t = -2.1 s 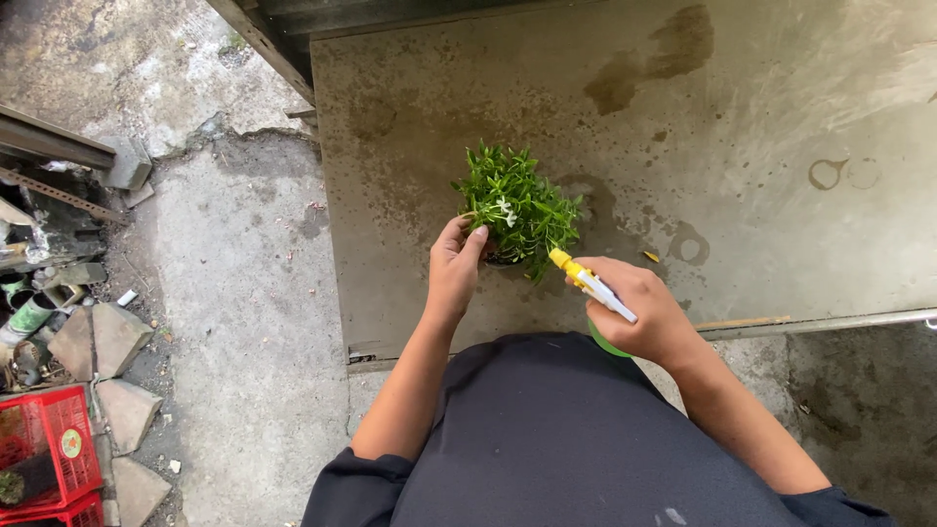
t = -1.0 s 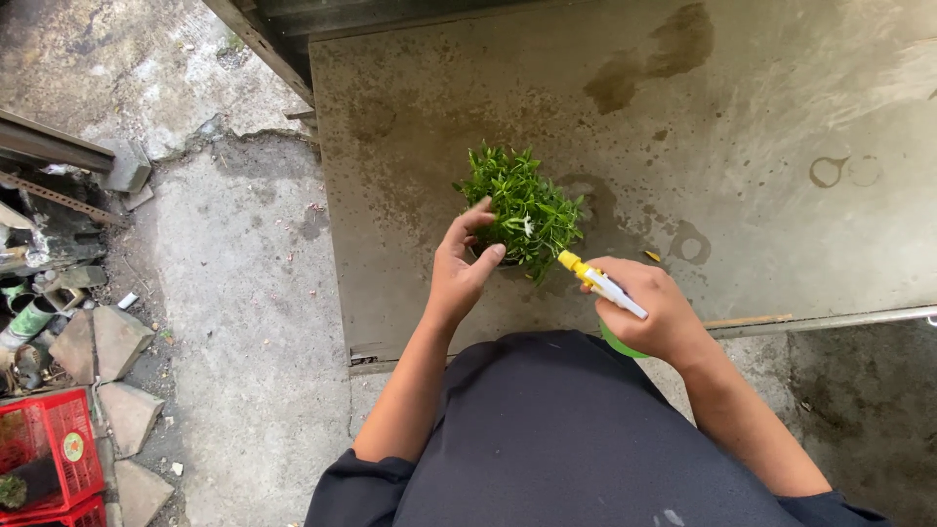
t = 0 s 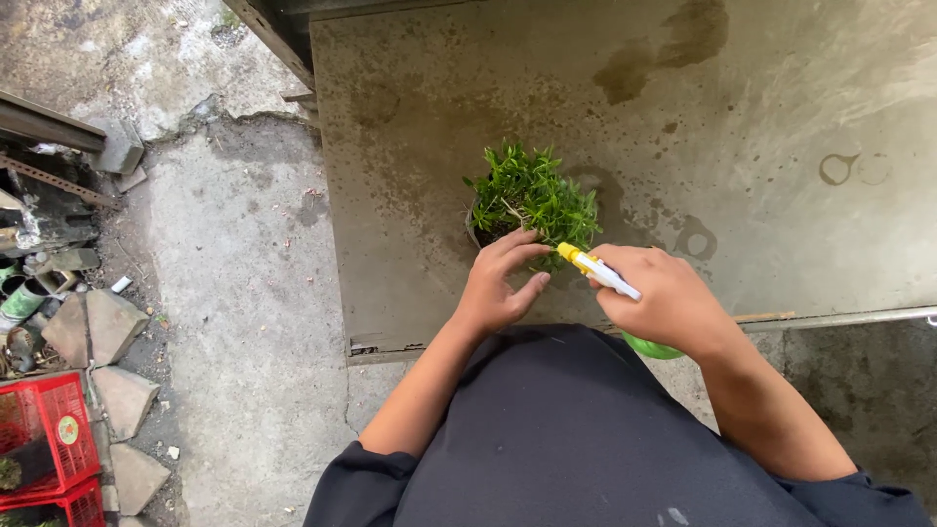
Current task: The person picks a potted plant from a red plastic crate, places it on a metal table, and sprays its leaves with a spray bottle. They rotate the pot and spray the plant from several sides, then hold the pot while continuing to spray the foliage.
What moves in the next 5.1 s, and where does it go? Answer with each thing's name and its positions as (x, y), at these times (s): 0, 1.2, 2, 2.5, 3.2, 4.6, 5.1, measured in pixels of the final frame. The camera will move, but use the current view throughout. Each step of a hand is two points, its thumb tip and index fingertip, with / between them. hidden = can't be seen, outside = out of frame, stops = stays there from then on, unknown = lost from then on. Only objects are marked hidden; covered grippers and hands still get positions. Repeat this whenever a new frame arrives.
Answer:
green spray bottle with white and yellow head: (628, 297) (667, 181) (662, 186) (665, 206) (682, 235) (654, 295) (675, 288)
left hand: (544, 281)/(544, 249) (568, 260)/(547, 211) (570, 262)/(548, 213) (567, 268)/(549, 217) (520, 239)/(500, 196) (553, 257)/(531, 203) (565, 281)/(573, 245)
right hand: (604, 285)/(592, 269) (642, 187)/(617, 184) (635, 191)/(611, 186) (638, 207)/(609, 199) (660, 236)/(632, 219) (645, 291)/(622, 268) (663, 286)/(639, 264)

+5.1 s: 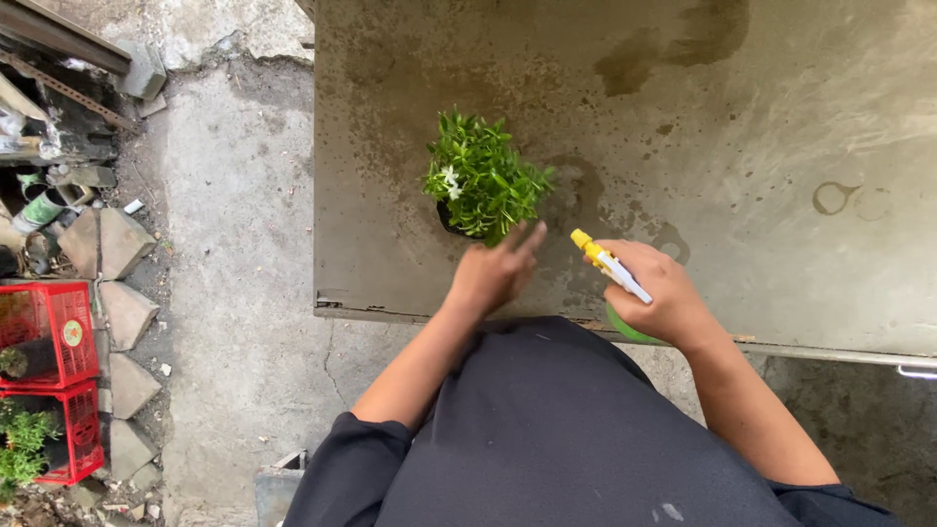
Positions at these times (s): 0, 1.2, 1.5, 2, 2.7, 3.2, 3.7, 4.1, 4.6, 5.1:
potted plant with white flowers: (485, 180) (470, 171) (469, 168) (465, 166) (504, 167) stops
green spray bottle with white and yellow head: (624, 287) (628, 275) (630, 276) (626, 277) (603, 284) (560, 302) (565, 295) (566, 293) (553, 284) (549, 283)
left hand: (529, 265)/(542, 229) (490, 250)/(500, 209) (492, 230)/(513, 193) (478, 224)/(495, 186) (494, 237)/(485, 224) (509, 215)/(513, 214) (500, 212)/(506, 214) (505, 213)/(509, 218) (475, 220)/(485, 197) (472, 214)/(480, 193)
right hand: (613, 283)/(592, 257) (617, 269)/(593, 249) (620, 272)/(597, 251) (614, 270)/(595, 252) (592, 282)/(578, 255) (550, 294)/(543, 266) (556, 288)/(546, 265) (558, 285)/(545, 255) (544, 280)/(534, 247) (537, 275)/(532, 259)

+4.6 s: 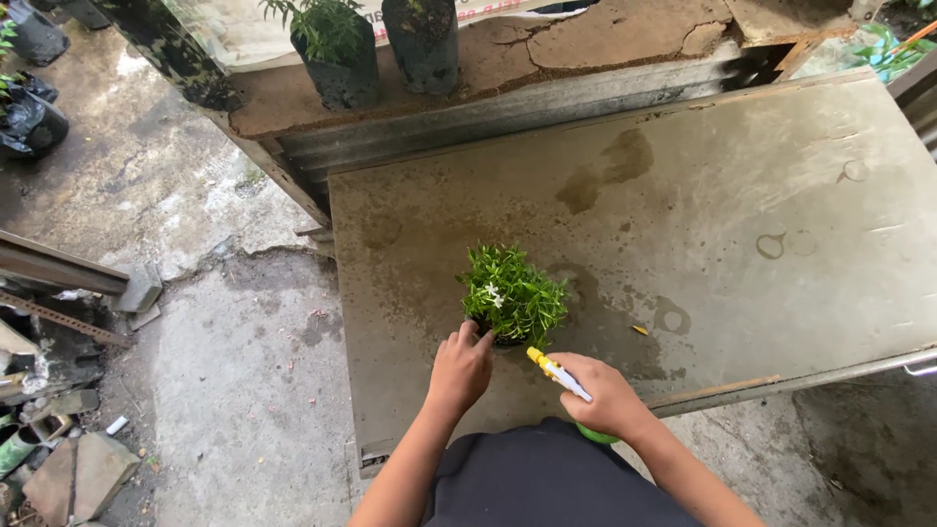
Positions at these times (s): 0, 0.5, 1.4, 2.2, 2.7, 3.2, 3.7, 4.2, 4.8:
green spray bottle with white and yellow head: (578, 394) (574, 395) (588, 392) (592, 381) (606, 364) (623, 357) (638, 357) (639, 360) (623, 371)
left hand: (487, 357)/(491, 334) (483, 352)/(486, 332) (509, 369)/(514, 339) (512, 374)/(514, 340) (525, 373)/(517, 344) (523, 342)/(524, 338) (531, 339)/(533, 342) (524, 346)/(518, 342) (517, 347)/(518, 347)
right hand: (569, 393)/(550, 365) (561, 389)/(551, 376) (576, 388)/(563, 372) (579, 376)/(564, 361) (594, 363)/(573, 347) (613, 356)/(589, 343) (628, 360)/(603, 351) (628, 361)/(599, 345) (613, 369)/(585, 351)

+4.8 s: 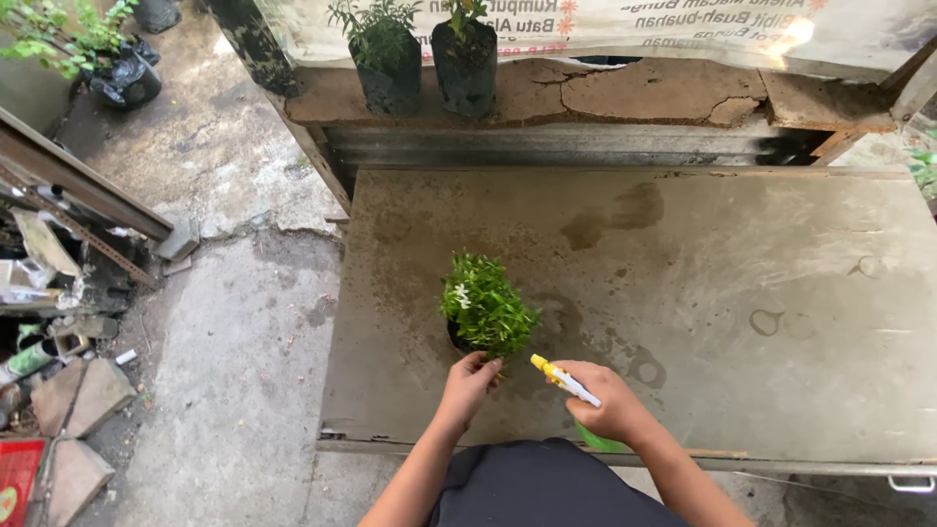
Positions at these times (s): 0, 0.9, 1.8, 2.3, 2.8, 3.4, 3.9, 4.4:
green spray bottle with white and yellow head: (584, 403) (571, 409) (556, 399) (552, 397) (552, 393) (554, 396) (561, 397) (566, 403)
left hand: (497, 360)/(499, 360) (490, 337)/(467, 296) (496, 323)/(498, 308) (493, 322)/(492, 305) (493, 325)/(494, 309) (492, 318)/(494, 305) (493, 318)/(494, 305) (480, 317)/(480, 303)
right hand: (575, 398)/(553, 375) (564, 405)/(549, 378) (549, 395)/(534, 366) (545, 390)/(530, 366) (545, 389)/(529, 362) (549, 389)/(534, 364) (554, 393)/(537, 367) (556, 395)/(545, 374)

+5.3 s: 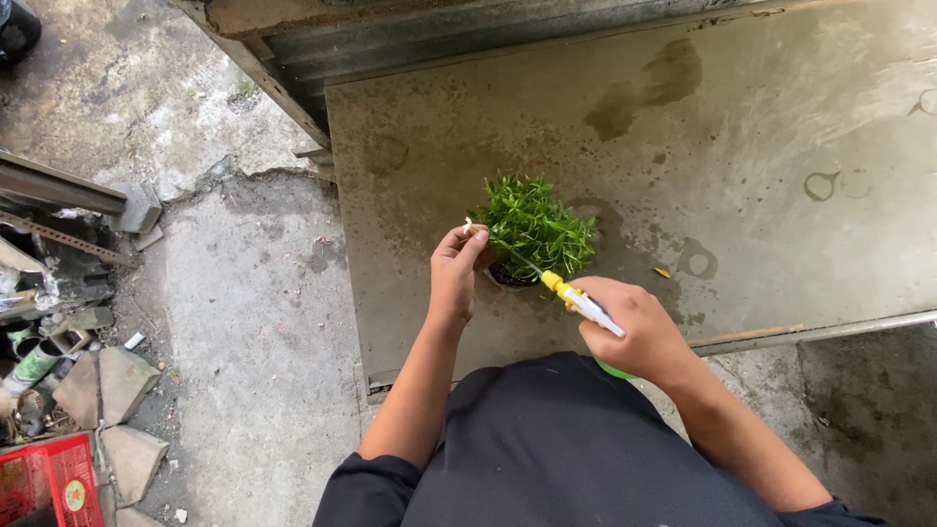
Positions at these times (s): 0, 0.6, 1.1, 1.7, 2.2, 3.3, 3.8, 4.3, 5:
potted plant with white flowers: (531, 233) (531, 233) (531, 233) (531, 233) (531, 233) (514, 212) (538, 202) (540, 197) (532, 203)
green spray bottle with white and yellow head: (600, 322) (602, 320) (615, 318) (625, 323) (641, 318) (672, 276) (673, 281) (676, 267) (656, 277)
left hand: (479, 233)/(483, 231) (489, 237)/(494, 231) (498, 246)/(494, 223) (518, 284)/(508, 266) (527, 303)/(518, 279) (532, 261)/(474, 267) (525, 234)/(489, 219) (517, 216)/(506, 224) (513, 225)/(505, 229)
right hand: (588, 319)/(569, 293) (589, 315)/(573, 292) (604, 313)/(587, 289) (615, 321)/(596, 299) (630, 318)/(607, 289) (661, 275)/(637, 260) (659, 279)/(640, 268) (658, 261)/(648, 253) (638, 265)/(630, 258)

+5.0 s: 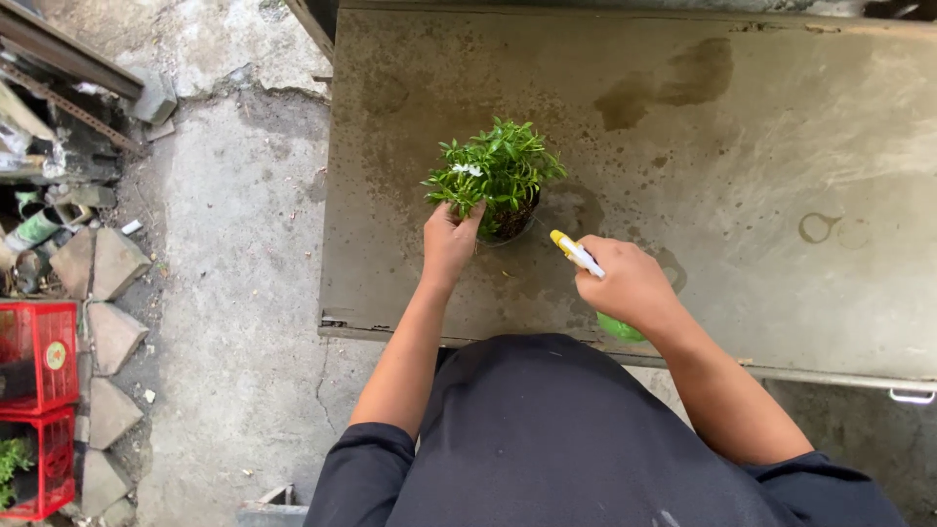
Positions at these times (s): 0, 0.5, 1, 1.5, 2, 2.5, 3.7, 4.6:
green spray bottle with white and yellow head: (602, 285) (601, 299) (610, 285) (599, 287) (590, 283) (562, 280) (559, 289) (559, 302)
left hand: (480, 200)/(474, 203) (476, 206)/(473, 207) (473, 208)/(470, 211) (476, 210)/(473, 208) (480, 217)/(474, 209) (512, 257)/(527, 273) (498, 263)/(498, 225) (497, 276)/(494, 243)
right hand: (586, 270)/(582, 260) (581, 282)/(577, 274) (589, 270)/(585, 261) (577, 269)/(576, 263) (554, 262)/(562, 256) (539, 246)/(540, 232) (544, 297)/(544, 263) (546, 310)/(545, 275)

